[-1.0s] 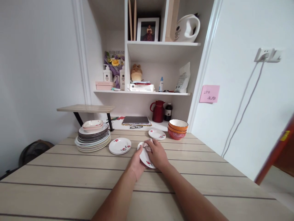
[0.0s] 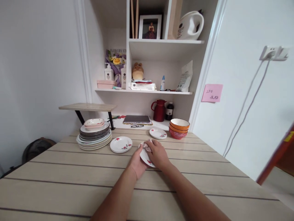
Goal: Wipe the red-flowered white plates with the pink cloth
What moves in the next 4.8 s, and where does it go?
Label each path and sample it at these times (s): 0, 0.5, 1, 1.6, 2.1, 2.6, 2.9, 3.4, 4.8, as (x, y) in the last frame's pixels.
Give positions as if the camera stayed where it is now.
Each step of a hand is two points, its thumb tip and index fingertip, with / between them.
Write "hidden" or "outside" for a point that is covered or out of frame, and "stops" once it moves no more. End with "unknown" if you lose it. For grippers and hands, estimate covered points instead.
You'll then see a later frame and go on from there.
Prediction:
red-flowered white plate: (148, 155) (147, 155) (146, 154) (137, 148) (145, 154) (149, 155) (149, 155) (150, 155) (136, 146)
pink cloth: (147, 147) (145, 150) (145, 150) (143, 154) (145, 148) (141, 151) (148, 144) (143, 147) (148, 146)
left hand: (144, 144)/(150, 145) (144, 145)/(151, 146) (143, 144)/(149, 144) (132, 142)/(139, 140) (139, 144)/(146, 143) (136, 143)/(147, 143) (137, 143)/(151, 144) (136, 143)/(151, 144) (125, 142)/(132, 138)
right hand: (149, 150)/(145, 144) (146, 152)/(141, 145) (146, 152)/(141, 145) (144, 157)/(139, 148) (148, 150)/(143, 143) (145, 152)/(137, 145) (151, 146)/(147, 141) (144, 150)/(138, 144) (150, 149)/(146, 143)

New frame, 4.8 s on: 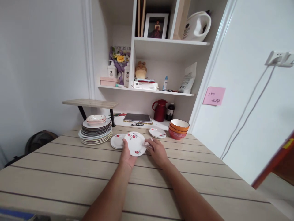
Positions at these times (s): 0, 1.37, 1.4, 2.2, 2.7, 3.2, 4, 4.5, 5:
red-flowered white plate: (136, 144) (135, 144) (135, 144) (144, 145) (144, 146) (147, 150) (150, 153) (144, 147) (135, 141)
pink cloth: (147, 144) (142, 152) (141, 153) (138, 152) (137, 152) (139, 149) (153, 141) (150, 140) (145, 144)
left hand: (125, 139)/(132, 136) (125, 139)/(133, 136) (126, 139)/(135, 136) (132, 139)/(145, 141) (131, 140)/(144, 142) (133, 140)/(148, 141) (142, 141)/(151, 141) (136, 138)/(145, 137) (127, 137)/(134, 133)
right hand: (148, 147)/(145, 141) (147, 155)/(139, 154) (146, 155)/(138, 154) (141, 156)/(134, 155) (140, 156)/(133, 154) (141, 151)/(135, 148) (153, 143)/(150, 138) (152, 143)/(148, 138) (147, 147)/(143, 141)

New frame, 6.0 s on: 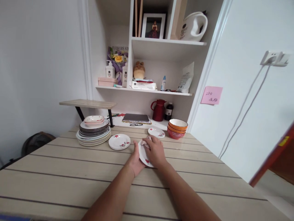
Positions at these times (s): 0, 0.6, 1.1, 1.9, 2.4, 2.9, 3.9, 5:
red-flowered white plate: (147, 153) (144, 150) (140, 148) (146, 154) (147, 154) (140, 147) stops
pink cloth: (145, 144) (137, 147) (137, 148) (142, 144) (145, 143) (144, 142) (140, 145) (140, 147)
left hand: (136, 141)/(150, 142) (132, 140)/(143, 139) (129, 140)/(140, 139) (137, 141)/(149, 142) (140, 141)/(150, 142) (133, 139)/(141, 137) (134, 139)/(144, 138) (136, 140)/(142, 139)
right hand: (147, 146)/(143, 140) (142, 152)/(134, 141) (139, 153)/(132, 145) (145, 148)/(140, 139) (147, 146)/(143, 137) (146, 146)/(143, 137) (145, 150)/(138, 140) (145, 156)/(138, 139)

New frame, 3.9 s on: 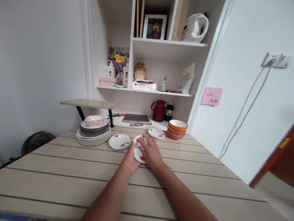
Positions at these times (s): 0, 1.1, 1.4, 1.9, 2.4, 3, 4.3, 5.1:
red-flowered white plate: (142, 149) (141, 149) (141, 150) (140, 149) (142, 149) (144, 149) (141, 148) (147, 156)
pink cloth: (140, 145) (140, 147) (142, 148) (141, 155) (144, 148) stops
left hand: (135, 139)/(144, 138) (136, 141)/(142, 139) (135, 141)/(142, 139) (134, 140)/(142, 140) (135, 139)/(144, 140) (139, 139)/(147, 141) (134, 139)/(142, 139) (142, 142)/(149, 145)
right hand: (145, 150)/(138, 141) (145, 156)/(138, 140) (149, 154)/(140, 139) (144, 154)/(137, 148) (146, 150)/(143, 141) (147, 150)/(142, 142) (150, 150)/(145, 143) (147, 151)/(140, 145)

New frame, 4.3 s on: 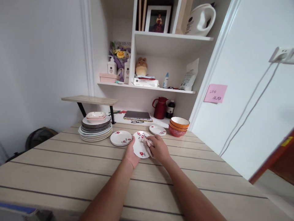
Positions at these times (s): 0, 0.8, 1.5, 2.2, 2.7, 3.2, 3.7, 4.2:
red-flowered white plate: (142, 144) (148, 152) (147, 149) (142, 147) (142, 146) (142, 147) (142, 146) (145, 146)
pink cloth: (148, 144) (146, 146) (148, 143) (144, 147) (144, 146) (145, 147) (143, 147) (143, 154)
left hand: (136, 136)/(144, 135) (143, 138)/(151, 141) (140, 138)/(147, 138) (135, 139)/(143, 137) (137, 139)/(143, 137) (137, 139)/(143, 137) (136, 137)/(144, 137) (137, 137)/(147, 138)
right hand: (152, 146)/(146, 139) (148, 147)/(142, 142) (153, 147)/(147, 140) (148, 150)/(143, 145) (148, 150)/(142, 144) (149, 151)/(143, 146) (148, 150)/(142, 145) (146, 152)/(137, 144)

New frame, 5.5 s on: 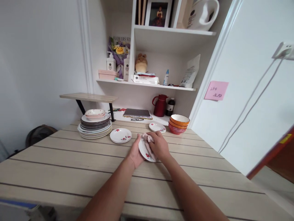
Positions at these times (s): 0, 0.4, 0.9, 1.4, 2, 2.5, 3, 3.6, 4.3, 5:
pink cloth: (148, 141) (145, 149) (148, 144) (146, 146) (148, 146) (147, 146) (148, 146) (148, 146) (148, 144) (147, 141)
left hand: (141, 134)/(151, 136) (140, 134)/(149, 137) (143, 135)/(151, 137) (144, 135)/(150, 139) (142, 135)/(148, 137) (145, 136)/(150, 140) stops
right hand: (151, 142)/(147, 134) (147, 146)/(141, 140) (151, 143)/(146, 137) (148, 145)/(142, 138) (149, 145)/(145, 139) (149, 144)/(145, 139) (149, 145)/(144, 139) (149, 144)/(145, 140) (150, 143)/(147, 140) (149, 141)/(145, 135)

